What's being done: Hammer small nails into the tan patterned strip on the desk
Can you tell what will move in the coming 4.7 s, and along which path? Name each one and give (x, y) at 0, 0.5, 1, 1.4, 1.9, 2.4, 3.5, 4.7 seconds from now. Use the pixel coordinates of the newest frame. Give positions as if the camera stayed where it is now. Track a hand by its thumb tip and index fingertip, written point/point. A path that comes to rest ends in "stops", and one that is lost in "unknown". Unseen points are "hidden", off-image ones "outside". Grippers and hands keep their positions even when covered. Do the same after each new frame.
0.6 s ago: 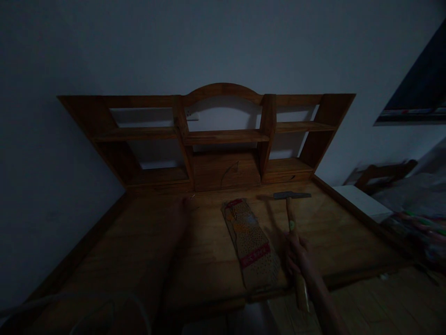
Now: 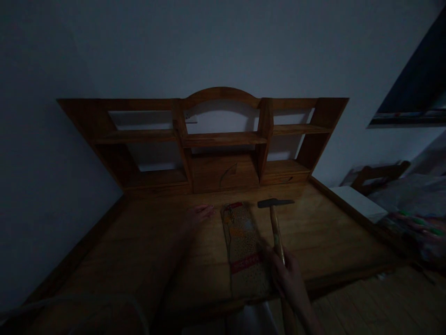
wooden-handled hammer: (278, 242) (273, 242) (273, 241) (273, 241) (274, 241) (274, 241) (255, 248) (256, 247)
small nail: (215, 208) (214, 209) (235, 220) (234, 223) (234, 224) stops
left hand: (212, 207)/(212, 207) (212, 205)/(212, 204) (232, 221)/(232, 220) (233, 223)/(233, 222) (234, 225)/(234, 224) (235, 226)/(234, 227) stops
right hand: (270, 248)/(268, 256) (267, 249)/(262, 244) (267, 249)/(264, 249) (266, 248)/(263, 246) (266, 248)/(262, 243) (266, 248)/(262, 245) (254, 259)/(253, 259) (255, 261)/(256, 256)

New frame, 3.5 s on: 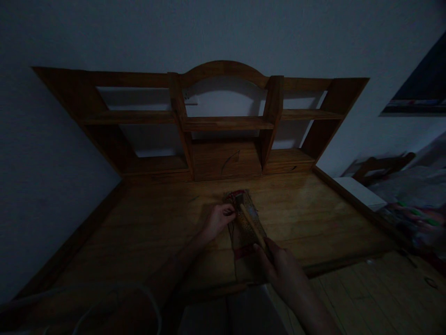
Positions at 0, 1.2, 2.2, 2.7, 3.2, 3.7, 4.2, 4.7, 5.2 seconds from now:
wooden-handled hammer: (259, 236) (261, 235) (256, 238) (257, 237) (257, 237) (261, 236) (258, 236) (257, 238) (265, 229)
left hand: (237, 215)/(237, 216) (238, 215)/(237, 216) (237, 215)/(237, 216) (237, 215)/(237, 215) (236, 215)/(236, 215) (236, 213)/(237, 213) (237, 214)/(234, 218) (236, 215)/(236, 217) (232, 208)/(232, 207)
right hand: (259, 247)/(257, 246) (260, 249)/(260, 244) (258, 250)/(256, 242) (259, 251)/(258, 241) (259, 252)/(258, 241) (261, 250)/(259, 241) (259, 249)/(257, 242) (259, 250)/(255, 243) (263, 235)/(260, 237)

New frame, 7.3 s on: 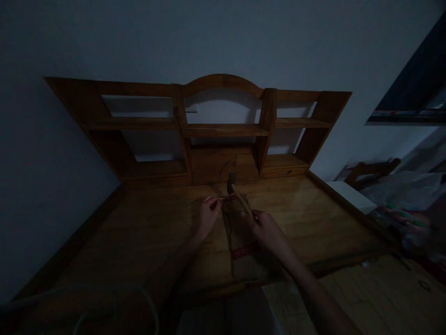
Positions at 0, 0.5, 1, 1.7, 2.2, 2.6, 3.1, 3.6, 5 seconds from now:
wooden-handled hammer: (251, 216) (251, 216) (257, 218) (275, 221) (291, 223) (299, 223) (298, 223) (296, 224) (294, 224)
small nail: hidden hidden hidden hidden hidden hidden (195, 191) (215, 196) (236, 219)
left hand: (220, 200)/(223, 202) (220, 201)/(224, 198) (228, 210)/(235, 199) (227, 209)/(235, 196) (212, 197)/(214, 188) (189, 205)/(186, 204) (194, 194)/(195, 193) (215, 197)/(215, 197) (236, 220)/(235, 220)
right hand: (247, 214)/(245, 219) (245, 213)/(246, 222) (254, 219)/(255, 230) (272, 223)/(273, 234) (289, 224)/(291, 236) (296, 224)/(295, 235) (295, 228)/(296, 241) (293, 227)/(294, 241) (292, 226)/(292, 238)

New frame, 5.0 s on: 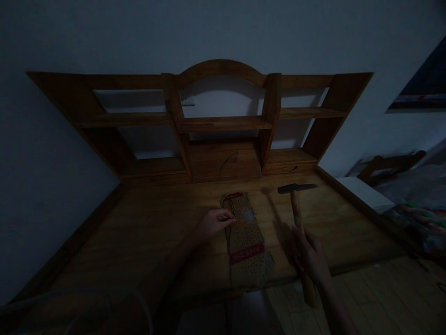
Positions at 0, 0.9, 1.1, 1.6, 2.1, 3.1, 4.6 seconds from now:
wooden-handled hammer: (299, 227) (298, 226) (298, 226) (297, 233) (265, 249) (258, 248) (258, 250)
right hand: (297, 229)/(296, 243) (295, 229)/(295, 241) (294, 229)/(295, 242) (295, 234)/(295, 249) (264, 261)/(259, 257) (258, 264)/(254, 251) (259, 265)/(257, 253)

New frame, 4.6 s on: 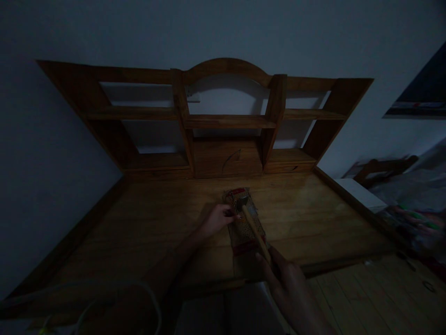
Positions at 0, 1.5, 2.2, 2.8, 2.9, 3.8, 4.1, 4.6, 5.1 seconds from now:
wooden-handled hammer: (261, 242) (262, 243) (260, 244) (260, 245) (259, 245) (286, 222) (297, 225) (292, 225) (281, 229)
left hand: (240, 218)/(237, 217) (239, 215)/(237, 216) (238, 216)/(238, 216) (237, 216)/(237, 216) (237, 216)/(237, 216) (238, 211)/(237, 213) (224, 197)/(230, 202) (220, 194)/(222, 186) (217, 192)/(218, 186)
right hand: (263, 255)/(260, 246) (261, 258)/(260, 247) (261, 258)/(259, 244) (259, 258)/(259, 246) (259, 260)/(259, 248) (282, 227)/(277, 234) (289, 220)/(296, 237) (287, 224)/(285, 234) (276, 226)/(271, 234)

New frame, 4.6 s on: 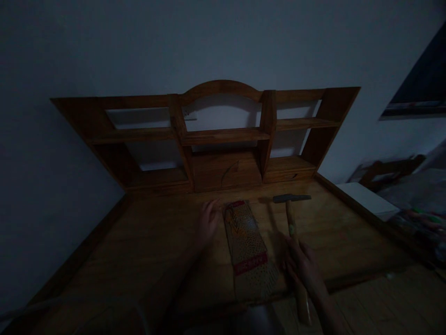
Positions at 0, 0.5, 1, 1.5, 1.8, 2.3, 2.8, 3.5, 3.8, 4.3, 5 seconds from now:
wooden-handled hammer: (294, 239) (283, 244) (282, 245) (282, 245) (281, 244) (281, 244) (293, 242) stops
tan patterned strip with red bands: (248, 248) (248, 248) (248, 248) (255, 254) stops
left hand: (219, 208)/(221, 200) (216, 207)/(217, 200) (219, 210)/(219, 208) (222, 210)/(227, 211) (223, 210)/(229, 210) (216, 209)/(222, 206) (234, 235)/(253, 231) (234, 236)/(252, 232) (234, 236)/(252, 232) (231, 236)/(249, 221) (231, 236)/(249, 223)
right hand: (288, 238)/(288, 249) (278, 240)/(274, 249) (274, 242)/(271, 248) (275, 242)/(271, 247) (275, 242)/(270, 247) (275, 240)/(273, 250) (287, 241)/(287, 252) (289, 239)/(289, 257) stops

